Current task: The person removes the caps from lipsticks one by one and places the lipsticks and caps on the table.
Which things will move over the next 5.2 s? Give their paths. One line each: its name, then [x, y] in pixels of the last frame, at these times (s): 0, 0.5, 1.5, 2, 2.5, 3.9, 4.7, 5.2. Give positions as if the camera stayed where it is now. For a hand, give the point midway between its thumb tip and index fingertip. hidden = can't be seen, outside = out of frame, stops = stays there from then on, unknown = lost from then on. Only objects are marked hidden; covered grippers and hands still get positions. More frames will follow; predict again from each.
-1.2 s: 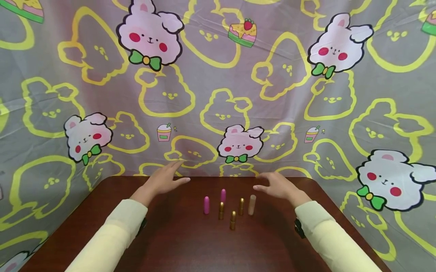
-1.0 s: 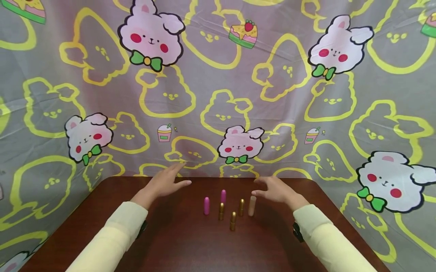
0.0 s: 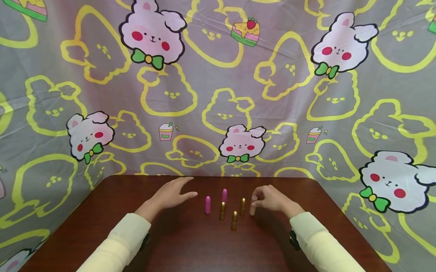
beige lipstick base: [252, 211] [253, 211] [245, 191] [238, 183] [231, 177] [221, 165] stops
beige lipstick cap: [254, 200] [255, 201] [252, 183] [247, 177] [242, 172] [234, 164] stops
right hand: [253, 204] [255, 203] [253, 184] [249, 177] [245, 172] [237, 164] [234, 164] [234, 166]

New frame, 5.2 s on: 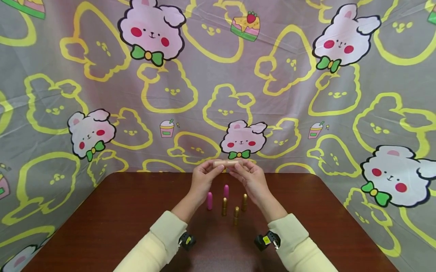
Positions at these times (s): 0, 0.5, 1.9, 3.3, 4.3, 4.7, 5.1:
beige lipstick base: [219, 163] [218, 164] [200, 160] [180, 162] [159, 167] [151, 169] [144, 172]
beige lipstick cap: [232, 162] [232, 163] [252, 160] [271, 163] [288, 174] [293, 179] [300, 184]
left hand: [222, 164] [221, 165] [197, 161] [179, 161] [160, 167] [152, 170] [146, 173]
right hand: [235, 162] [235, 164] [252, 159] [272, 163] [293, 171] [296, 178] [301, 183]

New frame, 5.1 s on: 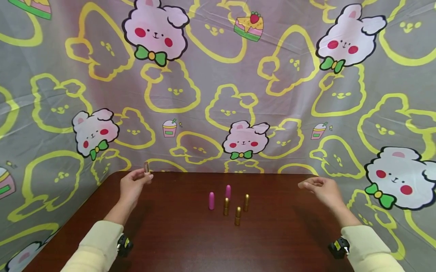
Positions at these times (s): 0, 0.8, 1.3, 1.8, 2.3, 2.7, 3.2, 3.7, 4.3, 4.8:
beige lipstick base: [147, 172] [130, 185] [127, 190] [125, 193] [124, 196] stops
beige lipstick cap: [302, 185] [313, 198] [316, 205] stops
left hand: [148, 173] [130, 187] [127, 193] [125, 196] [123, 197] stops
right hand: [304, 184] [315, 199] [319, 207] [321, 211] [321, 212] [320, 212] [325, 200] [303, 188] [257, 194] [246, 199]

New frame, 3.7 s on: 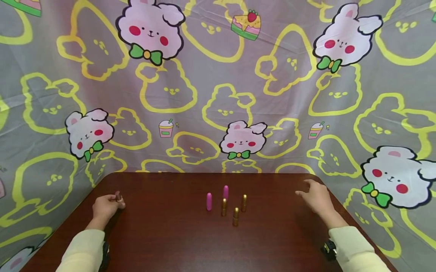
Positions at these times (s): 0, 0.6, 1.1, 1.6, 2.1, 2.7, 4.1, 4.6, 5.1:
gold lipstick base: [244, 208] [244, 208] [244, 207] [243, 208] [244, 207] [248, 191] [241, 173] [237, 168] [234, 165]
gold lipstick cap: [245, 199] [245, 199] [245, 198] [245, 198] [244, 198] [251, 183] [253, 169] [250, 166] [247, 164]
left hand: [119, 203] [119, 202] [119, 202] [119, 203] [120, 204] [119, 201] [151, 170] [173, 165] [193, 164]
right hand: [301, 188] [255, 194] [244, 199] [243, 201] [242, 200] [247, 188] [252, 170] [249, 167] [245, 164]

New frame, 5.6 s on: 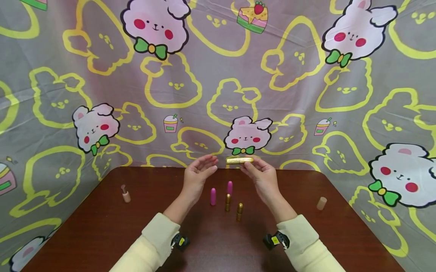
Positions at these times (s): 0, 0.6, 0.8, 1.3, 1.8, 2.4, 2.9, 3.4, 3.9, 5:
gold lipstick base: [233, 161] [229, 160] [227, 161] [226, 161] [226, 162] [222, 162] [214, 160] [199, 160] [188, 160] [161, 166]
gold lipstick cap: [247, 159] [242, 160] [241, 161] [240, 161] [239, 163] [240, 161] [250, 160] [259, 160] [275, 161] [301, 169]
left hand: [214, 162] [222, 162] [224, 162] [225, 163] [226, 163] [221, 162] [209, 160] [195, 162] [183, 162] [158, 168]
right hand: [245, 160] [241, 160] [239, 160] [239, 161] [238, 162] [241, 161] [248, 160] [258, 161] [273, 160] [301, 169]

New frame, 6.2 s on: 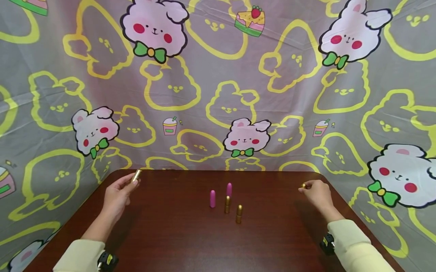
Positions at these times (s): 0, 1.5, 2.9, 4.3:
gold lipstick base: [136, 177] [108, 192] [116, 202] [116, 203]
gold lipstick cap: [304, 186] [304, 199] [304, 200] hidden
left hand: [137, 177] [107, 195] [114, 206] [114, 207]
right hand: [302, 190] [306, 205] [306, 205] [302, 201]

